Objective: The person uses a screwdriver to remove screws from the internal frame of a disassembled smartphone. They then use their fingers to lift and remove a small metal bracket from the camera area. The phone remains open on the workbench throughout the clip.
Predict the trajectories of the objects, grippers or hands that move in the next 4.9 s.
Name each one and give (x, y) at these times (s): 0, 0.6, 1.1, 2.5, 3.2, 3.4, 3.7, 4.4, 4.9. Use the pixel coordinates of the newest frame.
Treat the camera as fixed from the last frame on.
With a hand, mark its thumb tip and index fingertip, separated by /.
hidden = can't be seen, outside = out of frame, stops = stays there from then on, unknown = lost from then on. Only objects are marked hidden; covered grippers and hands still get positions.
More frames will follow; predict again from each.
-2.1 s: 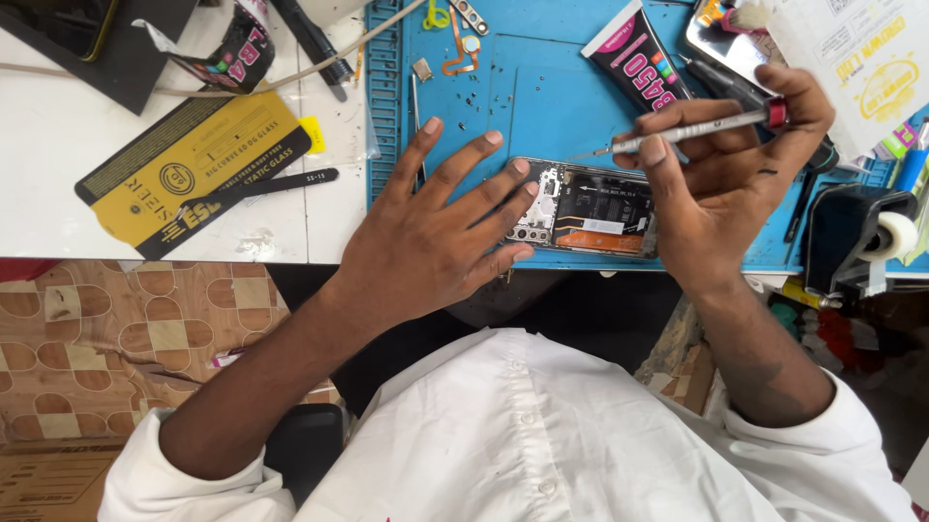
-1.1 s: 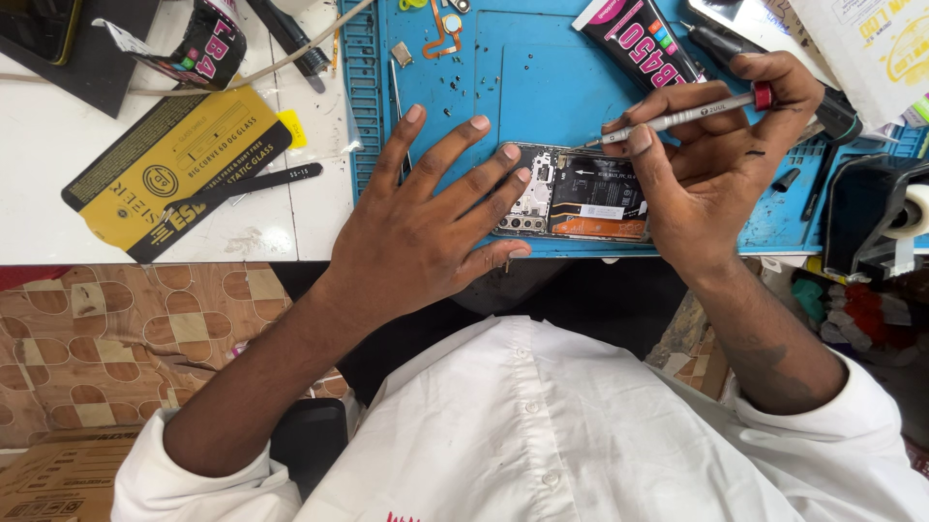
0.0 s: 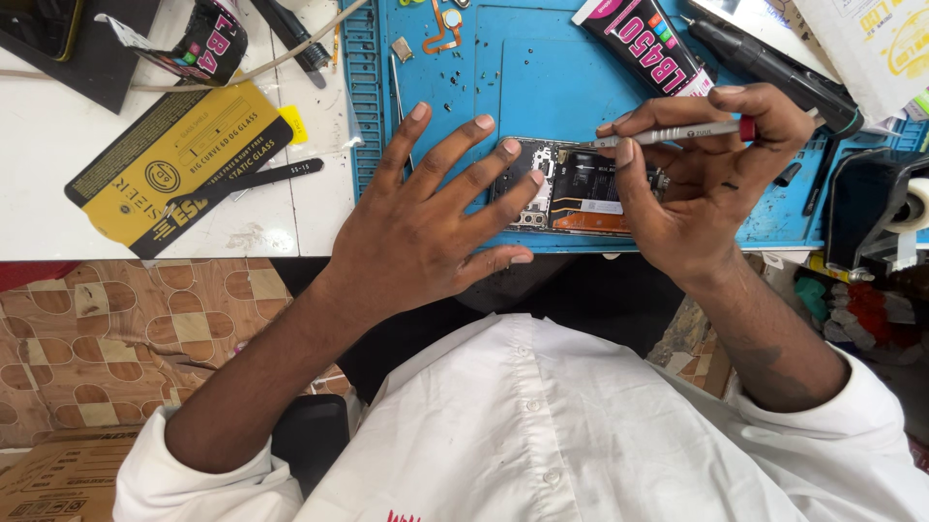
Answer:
silver precision screwdriver with red cap: (665, 135) (631, 155) (618, 155) (624, 171) (602, 159) (649, 109) (620, 45) (648, 109) (623, 131)
left hand: (528, 262)/(527, 182) (533, 274)/(512, 171) (532, 279)/(510, 161) (410, 58)/(431, 32) (441, 137)/(467, 104) (457, 177)/(464, 136) (513, 223)/(490, 105) (517, 251)/(481, 137) (516, 289)/(494, 185)
right hand: (630, 134)/(714, 102) (590, 162)/(629, 129) (588, 168)/(628, 131) (569, 177)/(622, 143) (575, 187)/(602, 135) (598, 133)/(658, 48) (580, 57)/outside (608, 120)/(714, 42) (586, 142)/(669, 88)

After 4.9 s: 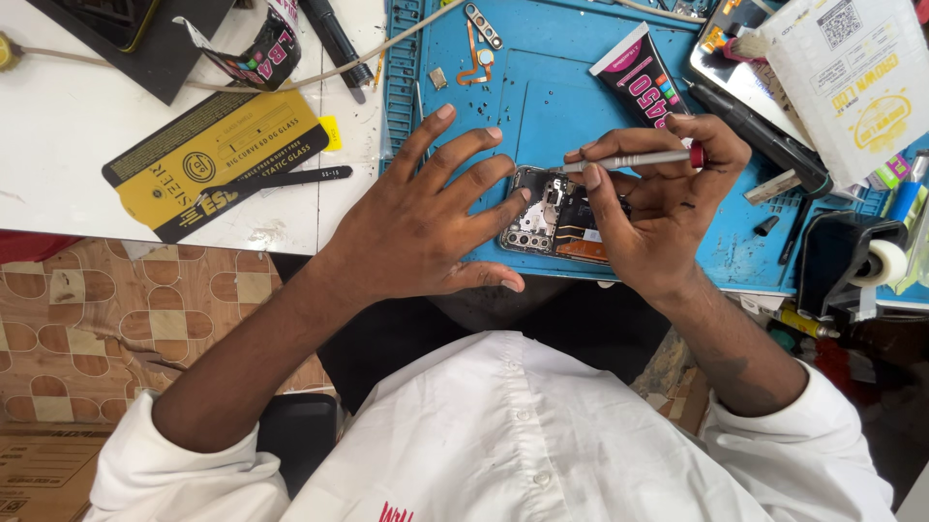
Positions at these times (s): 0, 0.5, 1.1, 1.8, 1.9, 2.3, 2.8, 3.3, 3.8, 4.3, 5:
silver precision screwdriver with red cap: (627, 161) (623, 161) (632, 160) (619, 158) (622, 159) (627, 159) (622, 162) (589, 179) (592, 156) (580, 177) (560, 176)
left hand: (522, 293)/(510, 199) (521, 291)/(509, 194) (525, 285)/(516, 162) (525, 283)/(503, 164) (525, 283)/(503, 164) (524, 282)/(501, 167) (536, 250)/(518, 167) outside outside outside (529, 282)/(520, 217)
right hand: (593, 169)/(668, 127) (590, 167)/(662, 124) (605, 163)/(679, 129) (592, 163)/(662, 122) (595, 166)/(666, 126) (600, 163)/(675, 125) (596, 170)/(663, 131) (558, 183)/(595, 157) (574, 174)/(608, 142) (550, 195)/(577, 161) (536, 176)/(565, 150)

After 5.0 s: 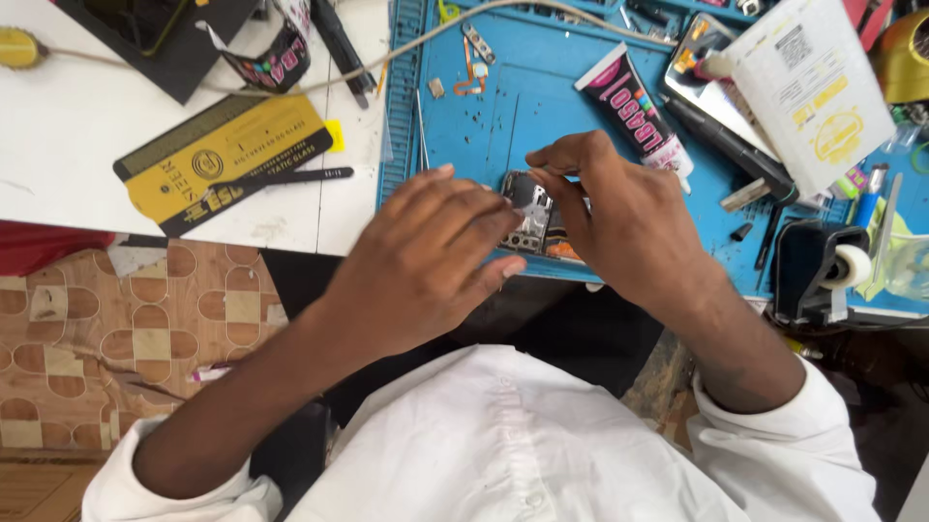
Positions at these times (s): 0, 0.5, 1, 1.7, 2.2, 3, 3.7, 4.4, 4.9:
silver precision screwdriver with red cap: (559, 173) (563, 147) (578, 97) (604, 140) (606, 140) (560, 178) (573, 184) (569, 179) (571, 164)
right hand: (536, 173)/(564, 148) (551, 173)/(570, 124) (556, 113)/(598, 59) (576, 153)/(645, 98) (579, 150)/(645, 100) (550, 197)/(581, 164) (537, 181)/(568, 137) (547, 190)/(577, 163) (537, 181)/(569, 119)

